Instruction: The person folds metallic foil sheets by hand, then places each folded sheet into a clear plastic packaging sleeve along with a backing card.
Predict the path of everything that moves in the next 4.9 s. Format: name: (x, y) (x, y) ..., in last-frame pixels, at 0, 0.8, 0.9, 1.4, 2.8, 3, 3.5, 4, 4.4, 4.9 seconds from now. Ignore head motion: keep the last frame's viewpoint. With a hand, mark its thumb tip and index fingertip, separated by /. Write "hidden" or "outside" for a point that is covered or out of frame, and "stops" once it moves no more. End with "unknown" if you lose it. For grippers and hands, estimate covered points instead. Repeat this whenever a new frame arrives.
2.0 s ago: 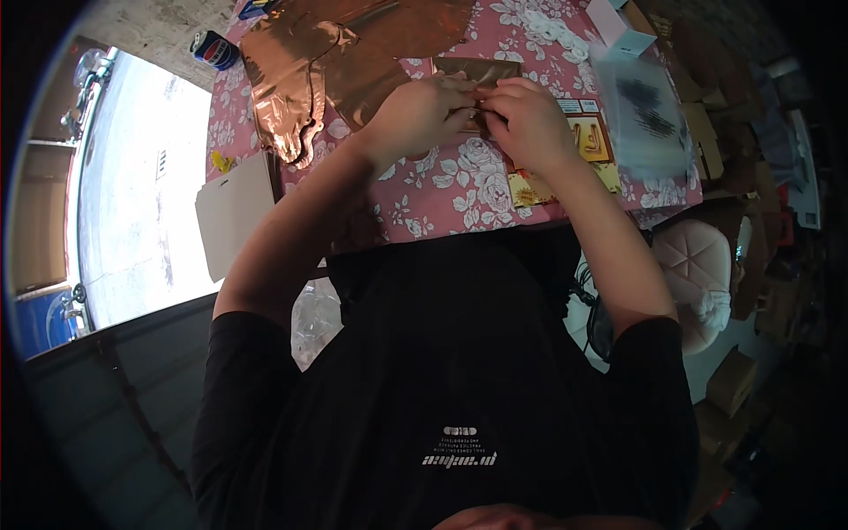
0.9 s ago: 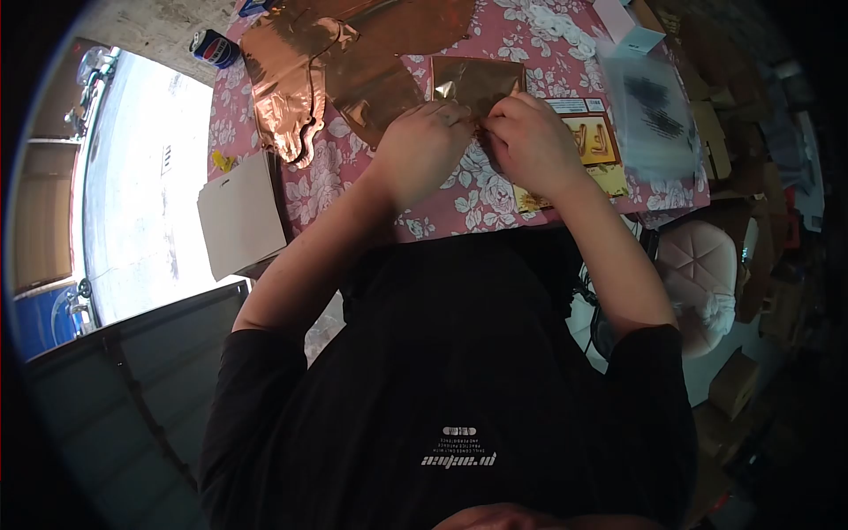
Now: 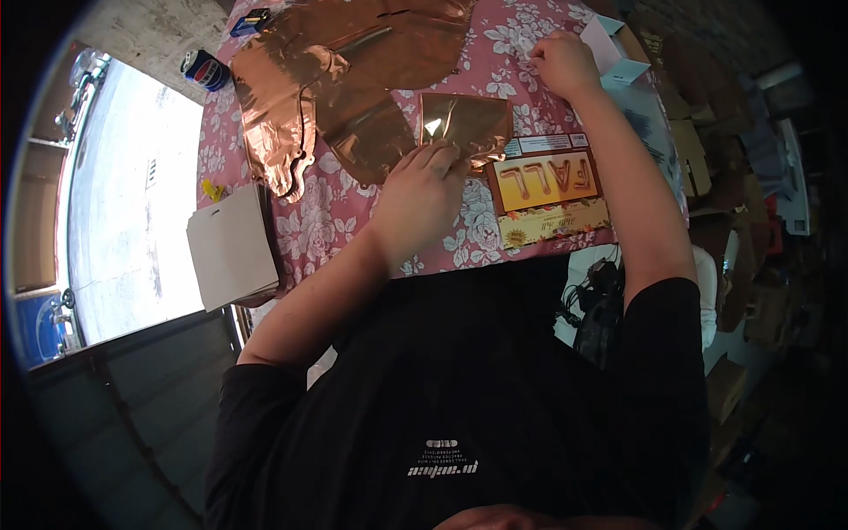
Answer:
folded copper foil sheet: (466, 129) (467, 129) (468, 129) (469, 135) hidden hidden hidden (490, 241) (472, 213) (485, 228)
yellow FALL backing card: (547, 189) (547, 189) (547, 194) (561, 104) (469, 145) (471, 146) (502, 138) (495, 234) (476, 198) (490, 216)
left hand: (458, 180)/(463, 164) (458, 180)/(463, 164) (458, 180)/(463, 164) (456, 187)/(456, 176) (455, 205)/(456, 164) (453, 204)/(456, 165) (426, 198)/(425, 155) (448, 198)/(472, 219) (439, 211)/(444, 202) (452, 219)/(464, 215)
right hand: (534, 58)/(537, 52) (540, 229)/(532, 187) (557, 240)/(544, 202) (602, 168)/(590, 135) (466, 123)/(455, 84) (473, 132)/(463, 99) (514, 141)/(507, 113) (530, 272)/(530, 266) (564, 235)/(579, 208) (521, 239)/(524, 222)

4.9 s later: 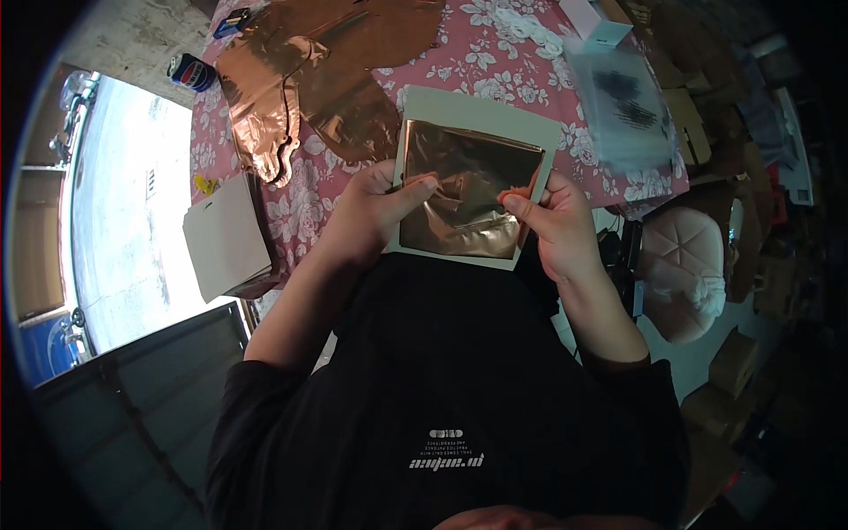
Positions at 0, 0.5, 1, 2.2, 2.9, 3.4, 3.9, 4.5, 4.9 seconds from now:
folded copper foil sheet: (469, 191) (505, 197) (559, 220) (635, 251) (586, 251) (577, 260) (571, 266) (554, 260) (566, 238)
yellow FALL backing card: (473, 179) (507, 184) (559, 208) (635, 244) (585, 246) (575, 255) (567, 261) (552, 256) (567, 233)
clear plastic packaging sleeve: hidden hidden hidden (537, 155) (499, 149) (493, 144) (491, 142) (501, 148) (495, 157)
left hand: (432, 182)/(446, 178) (465, 206)/(466, 209) (516, 178)/(509, 173) (500, 189)/(513, 161) (505, 196)/(513, 171) (514, 196)/(516, 176) (510, 193)/(520, 169) (519, 196)/(517, 194) (529, 208)/(527, 196)
right hand: (508, 200)/(510, 183) (548, 211)/(548, 196) (591, 229)/(590, 220) (659, 263)/(655, 262) (615, 259)/(615, 252) (608, 264)/(606, 262) (599, 267)/(594, 263) (586, 259)/(579, 254) (596, 240)/(598, 232)

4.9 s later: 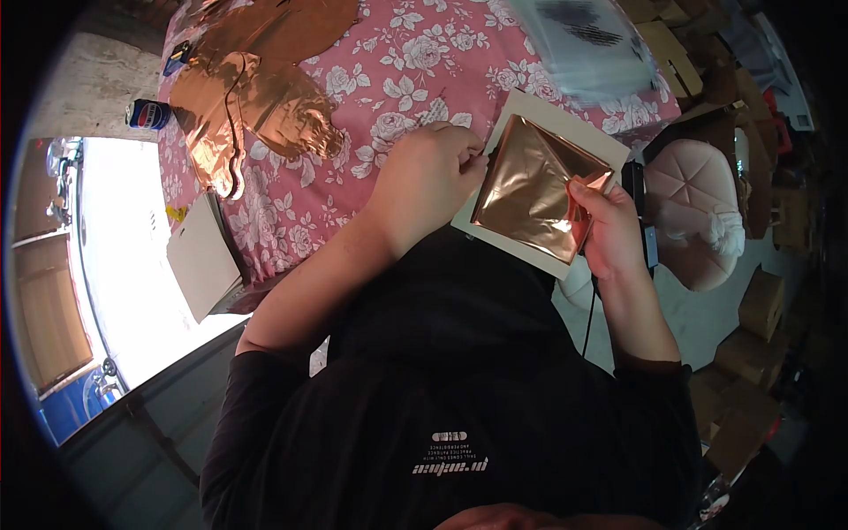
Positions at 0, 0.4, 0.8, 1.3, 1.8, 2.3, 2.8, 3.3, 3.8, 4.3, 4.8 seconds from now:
folded copper foil sheet: (539, 188) (533, 185) (525, 180) (519, 180) (516, 175) (513, 168) (498, 146) (461, 133) (434, 138) (427, 141) (422, 142)
yellow FALL backing card: (539, 182) (535, 179) (526, 175) (519, 173) (517, 167) (515, 159) (500, 137) (458, 123) (435, 124) (431, 128) (428, 128)
clear plastic packaging sleeve: (427, 113) (427, 121) (424, 121) (428, 110) (420, 101) (416, 91) (426, 61) (409, 62) (395, 72) (397, 78) (391, 85)
left hand: (480, 161)/(475, 148) (478, 165)/(470, 145) (471, 161)/(461, 155) (476, 164)/(468, 152) (477, 177)/(467, 161) (462, 182)/(461, 162) (376, 142)/(389, 123) (407, 149)/(423, 125) (384, 163)/(403, 144) (388, 172)/(404, 152) (387, 176)/(405, 160)
right hand: (576, 184)/(576, 175) (569, 177)/(573, 180) (556, 174)/(559, 171) (543, 178)/(548, 176) (537, 174)/(544, 172) (537, 169)/(538, 164) (547, 158)/(546, 154) (515, 143)/(508, 131) (475, 185)/(468, 186) (471, 183)/(464, 177) (476, 193)/(470, 182)

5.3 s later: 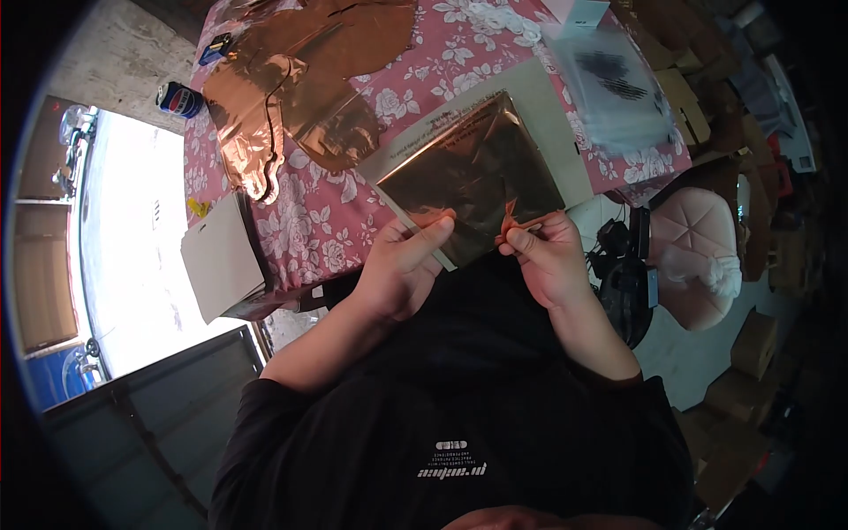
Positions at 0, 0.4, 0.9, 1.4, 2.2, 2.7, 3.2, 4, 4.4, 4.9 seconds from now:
folded copper foil sheet: (470, 176) (467, 174) (459, 170) (448, 168) (444, 165) (438, 160) (434, 159) (448, 215) (442, 245) (438, 250)
yellow FALL backing card: (478, 162) (475, 163) (471, 162) (462, 159) (453, 155) (449, 151) (448, 152) (458, 200) (448, 224) (443, 228)
clear plastic packaging sleeve: (448, 132) (448, 134) (447, 138) (443, 145) (440, 149) (444, 152) (447, 156) (458, 200) (448, 224) (443, 228)
left hand: (439, 220)/(447, 209) (438, 229)/(444, 215) (440, 225)/(450, 211) (426, 211)/(436, 190) (438, 227)/(447, 206) (443, 230)/(452, 211) (440, 228)/(444, 202) (329, 204)/(350, 174) (366, 214)/(377, 204) (362, 211)/(376, 210)
right hand: (511, 234)/(511, 223) (510, 228)/(512, 217) (508, 229)/(508, 219) (498, 220)/(498, 210) (491, 215)/(498, 190) (478, 218)/(496, 176) (461, 231)/(486, 176) (505, 252)/(501, 214) (513, 247)/(503, 246) (516, 242)/(508, 247)

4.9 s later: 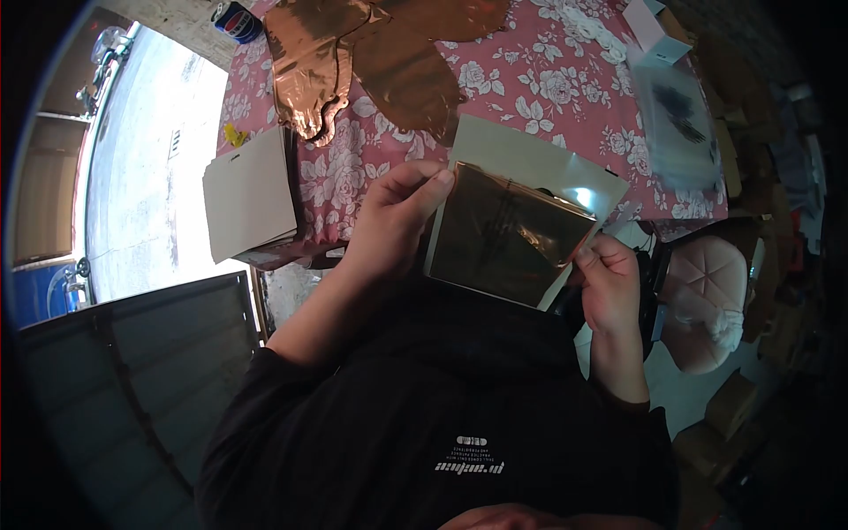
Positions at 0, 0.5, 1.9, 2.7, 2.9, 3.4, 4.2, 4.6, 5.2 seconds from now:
folded copper foil sheet: (507, 236) (507, 248) (516, 234) (513, 242) (511, 243) (504, 245) (503, 248) (502, 202) (547, 153)
yellow FALL backing card: (518, 215) (516, 223) (525, 213) (519, 218) (516, 218) (502, 222) (501, 228) (504, 184) (551, 145)
clear plastic packaging sleeve: (518, 215) (516, 223) (525, 213) (519, 218) (516, 218) (504, 222) (506, 229) (508, 185) (551, 148)
left hand: (442, 176)/(456, 178) (436, 170)/(446, 174) (430, 208)/(440, 206) (433, 211)/(443, 205) (432, 218)/(445, 212) (451, 226)/(461, 212) (476, 230)/(481, 213) (484, 173)/(476, 144) (556, 134)/(553, 77)
right hand: (579, 246)/(568, 250) (575, 252)/(564, 256) (582, 247)/(575, 252) (574, 254)/(567, 256) (570, 255)/(565, 253) (559, 246)/(558, 245) (581, 205)/(564, 217) (598, 188)/(579, 201) (679, 14)/(682, 10)

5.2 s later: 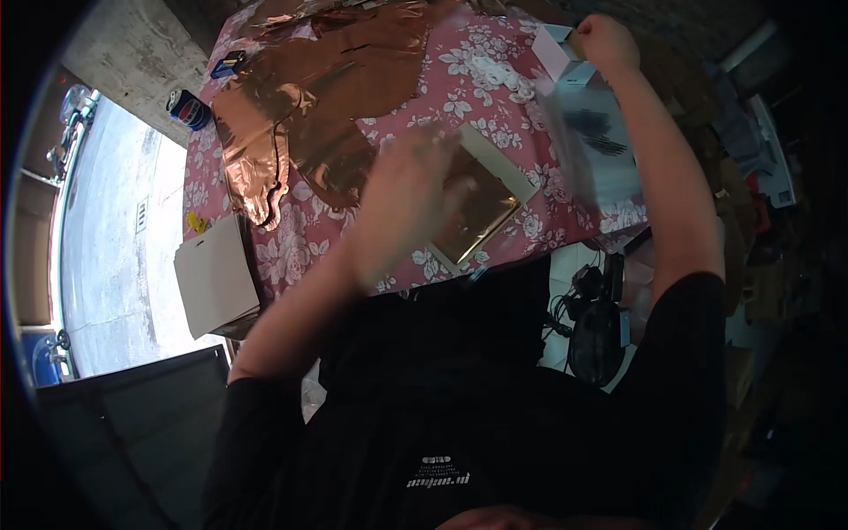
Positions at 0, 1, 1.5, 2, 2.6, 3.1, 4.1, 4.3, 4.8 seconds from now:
folded copper foil sheet: (466, 205) (445, 182) (445, 182) (445, 182) (445, 182) (446, 184) (473, 223) (486, 244) (477, 267)
yellow FALL backing card: (470, 196) (452, 176) (452, 176) (452, 176) (452, 176) (452, 178) (471, 215) (484, 232) (471, 256)
clear plastic packaging sleeve: (470, 199) (452, 179) (452, 179) (452, 179) (452, 179) (452, 180) (471, 215) (486, 233) (474, 257)
thin translucent straw: hidden hidden (538, 229) (521, 213) (512, 201) hidden hidden hidden hidden
left hand: (462, 192)/(450, 141) (480, 229)/(488, 208) (476, 229)/(486, 215) (473, 228)/(481, 212) (473, 229)/(479, 215) (473, 229)/(479, 214) (487, 269)/(493, 246) (485, 280)/(494, 250) (436, 229)/(433, 198)
right hand: (581, 35)/(584, 29) (587, 145)/(589, 134) (542, 244)/(546, 236) (538, 232)/(541, 225) (522, 213)/(526, 201) (522, 210)/(532, 200) (503, 278)/(509, 264) (513, 281)/(527, 256) (543, 270)/(556, 236)

